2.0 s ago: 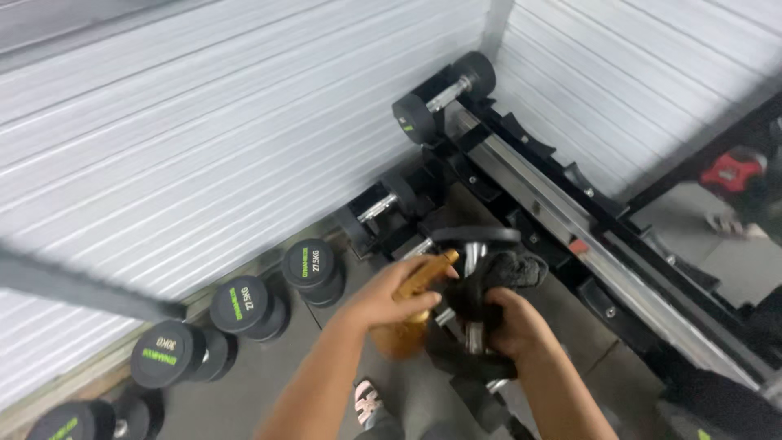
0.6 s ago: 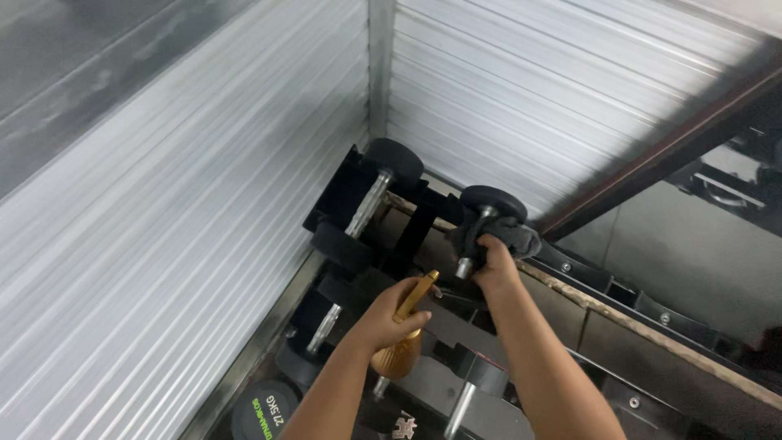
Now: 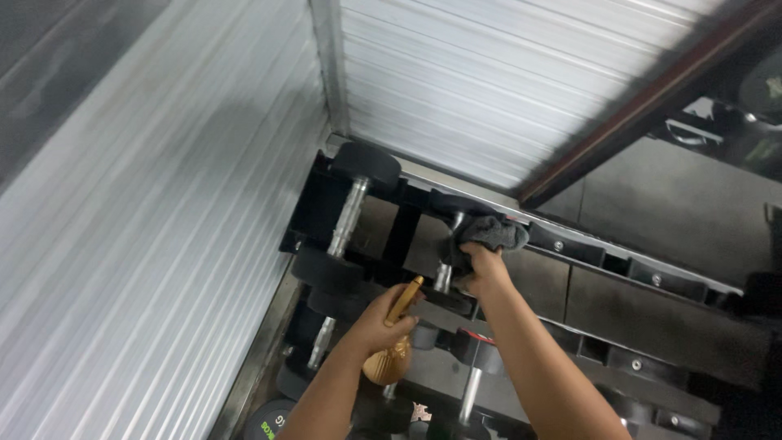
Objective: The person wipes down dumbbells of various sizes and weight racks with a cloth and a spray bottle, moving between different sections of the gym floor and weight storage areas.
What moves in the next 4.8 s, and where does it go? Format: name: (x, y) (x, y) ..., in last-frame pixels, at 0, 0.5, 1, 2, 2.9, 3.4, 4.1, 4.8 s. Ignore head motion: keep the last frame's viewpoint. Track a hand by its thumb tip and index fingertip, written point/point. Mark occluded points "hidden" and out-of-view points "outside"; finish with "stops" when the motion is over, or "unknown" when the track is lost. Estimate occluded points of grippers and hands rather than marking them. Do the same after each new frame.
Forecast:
amber spray bottle: (392, 341) (392, 342) (412, 338) (385, 343) (321, 337) (352, 331) (372, 338) (382, 348)
dark gray cloth: (491, 237) (551, 177) (429, 211) (487, 239) (416, 276) (390, 268) (445, 293) (457, 287)
left hand: (418, 321)/(418, 291) (417, 324)/(421, 292) (420, 339)/(427, 296) (411, 325)/(417, 288) (336, 314)/(319, 272) (370, 309)/(356, 270) (400, 325)/(404, 288) (410, 333)/(407, 290)
right hand: (464, 249)/(477, 236) (530, 193)/(539, 166) (428, 225)/(439, 197) (481, 256)/(485, 242) (368, 279)/(373, 265) (402, 283)/(395, 256) (439, 310)/(444, 292) (467, 270)/(470, 263)

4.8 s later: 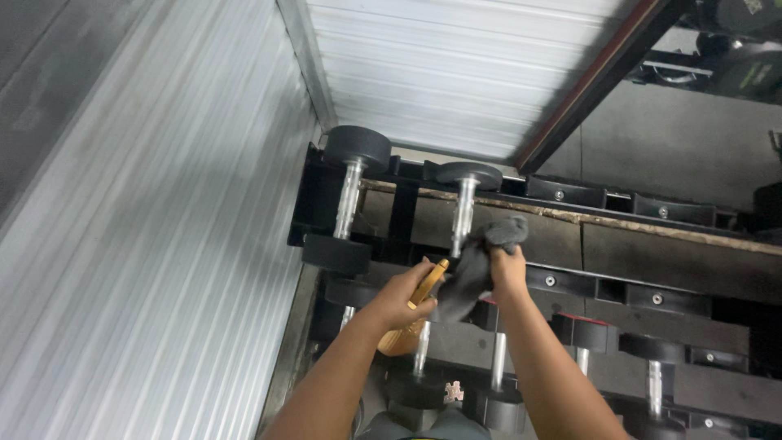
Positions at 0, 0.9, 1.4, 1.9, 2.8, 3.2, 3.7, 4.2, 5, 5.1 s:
amber spray bottle: (408, 318) (437, 322) (441, 323) (443, 327) outside outside outside outside outside outside
dark gray cloth: (481, 260) (503, 231) (468, 234) (525, 271) outside outside outside outside outside outside
left hand: (435, 304)/(432, 262) (460, 319)/(467, 286) (462, 321)/(472, 291) (463, 326)/(472, 293) outside outside outside outside unknown
right hand: (493, 244)/(495, 237) (515, 204)/(530, 203) (485, 226)/(467, 240) (533, 286)/(528, 272) outside outside outside outside unknown

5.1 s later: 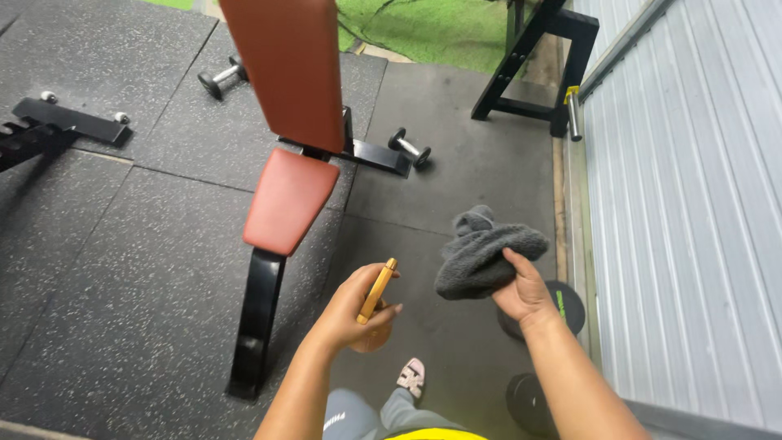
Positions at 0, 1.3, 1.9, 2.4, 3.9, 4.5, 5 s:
amber spray bottle: (373, 308) (380, 121) (388, 96) (349, 104) (364, 82) (334, 92) (312, 140)
dark gray cloth: (485, 254) (455, 115) (434, 92) (408, 122) (406, 82) (382, 51) (332, 93)
black 2.5 kg dumbbell: (409, 148) (409, 148) (409, 148) (409, 148) (400, 103) (376, 76) (328, 94)
left hand: (396, 311)/(393, 274) (394, 122)/(385, 95) (399, 94)/(387, 82) (352, 98)/(340, 96) (367, 80)/(356, 74) (340, 87)/(326, 80) (315, 129)/(296, 128)
right hand: (506, 249)/(489, 237) (466, 107)/(455, 108) (434, 87)/(429, 93) (406, 123)/(405, 122) (393, 81)/(388, 80) (372, 63)/(359, 59) (317, 104)/(294, 102)

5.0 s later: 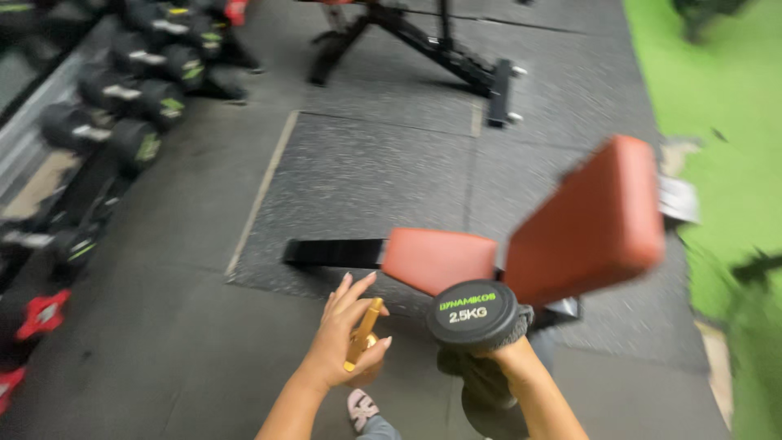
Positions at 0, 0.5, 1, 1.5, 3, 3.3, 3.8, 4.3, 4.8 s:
amber spray bottle: (364, 342) outside outside outside outside outside outside outside outside
dark gray cloth: (486, 354) (279, 327) outside outside outside outside outside outside outside
black 2.5 kg dumbbell: (481, 348) (322, 328) (179, 369) (95, 419) outside outside outside outside outside
left hand: (385, 343)/(379, 314) outside/(153, 428) outside outside outside outside outside outside outside
right hand: (456, 333)/(454, 298) (244, 362)/(223, 334) outside outside outside outside outside outside outside

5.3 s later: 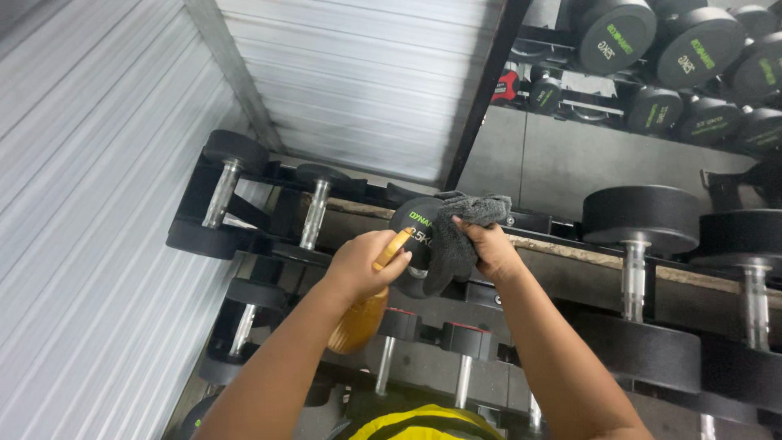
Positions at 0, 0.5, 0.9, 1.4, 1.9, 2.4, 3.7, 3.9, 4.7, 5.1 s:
amber spray bottle: (367, 302) (380, 273) (380, 288) (378, 289) (384, 289) (389, 296) (403, 306) (405, 306) (407, 311) (412, 311)
dark gray cloth: (462, 235) (457, 226) (410, 231) (437, 239) (444, 219) (523, 244) (463, 238) (489, 244) (471, 326) (470, 318)
black 2.5 kg dumbbell: (423, 242) (422, 247) (418, 252) (412, 261) (419, 256) (435, 269) (444, 277) (447, 275) (451, 288) (456, 288)
left hand: (409, 254)/(393, 253) (402, 237)/(378, 221) (403, 261)/(388, 222) (395, 244)/(388, 234) (400, 248)/(390, 230) (408, 253)/(403, 241) (420, 260)/(412, 241) (420, 262)/(415, 248) (426, 266)/(423, 255) (432, 266)/(429, 250)
right hand: (458, 217)/(453, 212) (452, 224)/(450, 214) (398, 267)/(391, 223) (434, 258)/(442, 226) (431, 209)/(436, 202) (536, 234)/(518, 236) (461, 227)/(467, 226) (478, 236)/(467, 233) (453, 322)/(457, 298) (445, 296)/(445, 279)

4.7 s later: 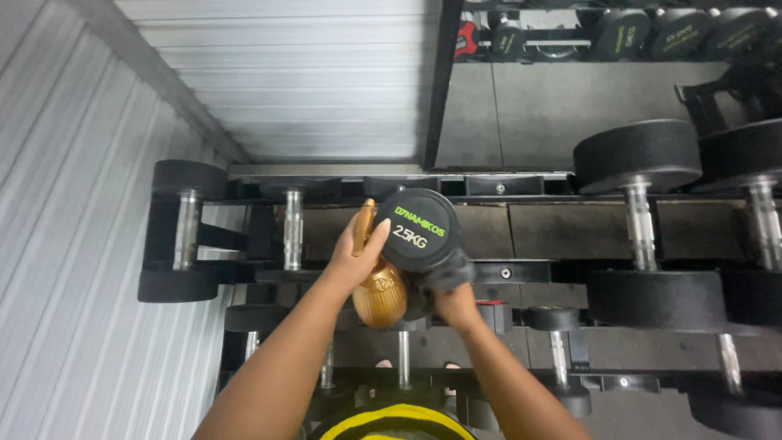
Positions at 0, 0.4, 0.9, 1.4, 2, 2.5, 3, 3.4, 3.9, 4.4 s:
dark gray cloth: (445, 274) (443, 267) (450, 276) (405, 222) (438, 198) (433, 258) (419, 288) (444, 275) (466, 272) (462, 267)
black 2.5 kg dumbbell: (417, 242) (421, 241) (419, 241) (414, 240) (407, 236) (422, 224) (428, 228) (434, 228) stops
left hand: (386, 226)/(383, 215) (393, 224)/(387, 209) (392, 229)/(387, 217) (387, 240)/(384, 211) (397, 234)/(372, 214) (402, 214)/(383, 199) (408, 216)/(393, 206) (419, 218)/(403, 205) (414, 218)/(398, 204) (418, 217)/(393, 196)
right hand: (427, 275)/(427, 250) (415, 251)/(412, 234) (454, 266)/(451, 252) (412, 239)/(413, 206) (428, 174)/(420, 178) (432, 240)/(425, 224) (423, 293)/(412, 274) (398, 279)/(393, 251) (481, 281)/(475, 228) (420, 213)/(408, 205)

